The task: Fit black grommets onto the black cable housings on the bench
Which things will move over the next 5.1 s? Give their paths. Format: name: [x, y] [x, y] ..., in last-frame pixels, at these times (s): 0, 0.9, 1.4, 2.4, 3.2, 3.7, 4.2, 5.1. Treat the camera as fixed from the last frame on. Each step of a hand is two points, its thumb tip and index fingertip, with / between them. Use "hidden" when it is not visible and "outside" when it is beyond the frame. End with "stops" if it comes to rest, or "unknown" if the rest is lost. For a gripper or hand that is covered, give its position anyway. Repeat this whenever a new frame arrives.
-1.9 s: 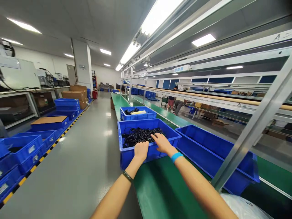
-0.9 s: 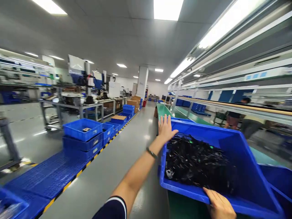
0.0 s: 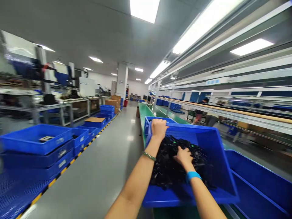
large blue plastic crate: [189, 163] [187, 162] [180, 162] [178, 165] [179, 163] [184, 160] stops
tangled pile of black cables with housings: [178, 163] [181, 173] [183, 181] [191, 188] [194, 200] [190, 197] [197, 200] [205, 212]
left hand: [167, 126]/[164, 125] [167, 126]/[164, 125] [167, 124]/[167, 122] [172, 136]/[169, 136] [154, 184]/[148, 169] [155, 177]/[151, 163] outside/[188, 198] outside/[187, 195]
right hand: [171, 158]/[177, 150] [204, 192]/[202, 189] outside [160, 194]/[165, 175] [175, 215]/[180, 196] [186, 203]/[186, 195] [193, 218]/[191, 203] [209, 181]/[211, 179]

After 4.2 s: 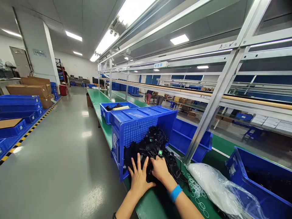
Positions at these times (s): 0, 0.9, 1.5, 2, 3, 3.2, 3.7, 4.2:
large blue plastic crate: [142, 135] [142, 135] [142, 135] [148, 136] [167, 138] stops
tangled pile of black cables with housings: [153, 155] [158, 159] [164, 164] [153, 155] [153, 151] stops
black cable housing with cord: hidden hidden hidden hidden hidden [186, 187] [184, 160] [196, 142]
left hand: [151, 182]/[148, 157] [152, 185]/[147, 156] [155, 184]/[151, 155] [142, 166]/[143, 149] [178, 200]/[194, 204] [189, 189]/[191, 184] [188, 155]/[187, 156] [203, 144]/[195, 133]
right hand: [152, 167]/[150, 159] [160, 141]/[161, 139] [157, 113]/[154, 117] unknown

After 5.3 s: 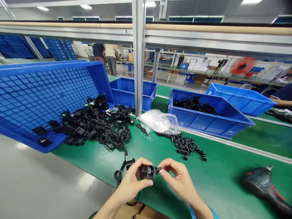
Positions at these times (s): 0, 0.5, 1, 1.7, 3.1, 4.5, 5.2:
black cable housing with cord: [147, 172] [147, 176] [151, 181] [170, 157] stops
black cable housing with cord: [130, 164] [130, 164] [130, 164] hidden [144, 163] [151, 161] [148, 170]
small black grommet: hidden hidden hidden [178, 151] [148, 164] [155, 161] hidden
left hand: [154, 182]/[151, 167] [153, 185]/[153, 172] [157, 187]/[156, 175] unknown
right hand: [160, 170]/[160, 171] [155, 175]/[155, 178] [155, 173]/[158, 182] [179, 152]/[175, 149] [151, 167]/[147, 166] [156, 158]/[156, 162] [173, 145]/[172, 142]

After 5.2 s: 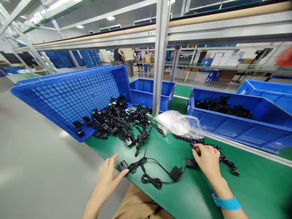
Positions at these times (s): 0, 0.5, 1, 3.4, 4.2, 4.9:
black cable housing with cord: [123, 166] [124, 161] [157, 171] [201, 165] [161, 164] [176, 164]
black cable housing with cord: hidden hidden hidden hidden [130, 149] [101, 134]
small black grommet: [194, 148] [179, 156] [169, 170] hidden hidden hidden
left hand: [127, 167]/[123, 155] [130, 163]/[127, 155] [166, 174]/[158, 166] [147, 151]/[152, 150] [132, 152]/[135, 149] [101, 139]/[100, 130]
right hand: [195, 150]/[193, 147] [181, 156]/[178, 152] [173, 172]/[171, 171] [197, 161]/[199, 146] [163, 167]/[156, 159] [178, 170]/[170, 169]

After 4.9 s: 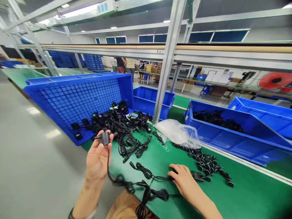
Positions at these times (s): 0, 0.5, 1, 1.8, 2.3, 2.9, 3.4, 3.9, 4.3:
black cable housing with cord: [105, 138] [148, 162] [153, 171] [150, 175] [146, 174] [130, 192] outside [130, 216] [138, 157]
small black grommet: hidden [192, 154] [165, 168] [156, 173] [149, 178] [139, 186] outside hidden hidden
left hand: [105, 143]/[104, 133] [155, 167]/[154, 156] [158, 181]/[158, 167] [153, 181]/[154, 170] [157, 181]/[154, 169] [143, 201]/[140, 179] outside/[131, 218] outside/[140, 205] [140, 155]/[144, 151]
right hand: [176, 179]/[168, 178] [196, 159]/[191, 155] [162, 171]/[166, 167] [157, 175]/[154, 176] unknown

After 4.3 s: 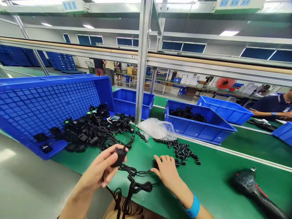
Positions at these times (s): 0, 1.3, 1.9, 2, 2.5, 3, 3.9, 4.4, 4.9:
black cable housing with cord: [156, 164] [152, 165] [150, 165] stops
black cable housing with cord: [119, 156] [147, 160] stops
black cable housing with cord: hidden hidden [103, 154] [96, 145] [88, 133] [134, 164] [135, 167] [136, 169] [140, 164]
small black grommet: hidden hidden hidden hidden [168, 146] [148, 156] [140, 164] hidden hidden
left hand: [120, 153]/[126, 150] [141, 209]/[140, 182] [108, 155]/[103, 151] [102, 146]/[98, 139] [81, 132]/[86, 124] [139, 169]/[141, 159] [142, 172]/[139, 162] [141, 175]/[139, 164] [143, 166]/[143, 157]
right hand: [153, 169]/[154, 158] [148, 165]/[146, 158] [158, 164]/[154, 159] [167, 155]/[164, 152] [168, 147]/[167, 145] [149, 157]/[146, 155] [143, 163]/[139, 162] [141, 164]/[145, 171] [142, 157]/[147, 167]

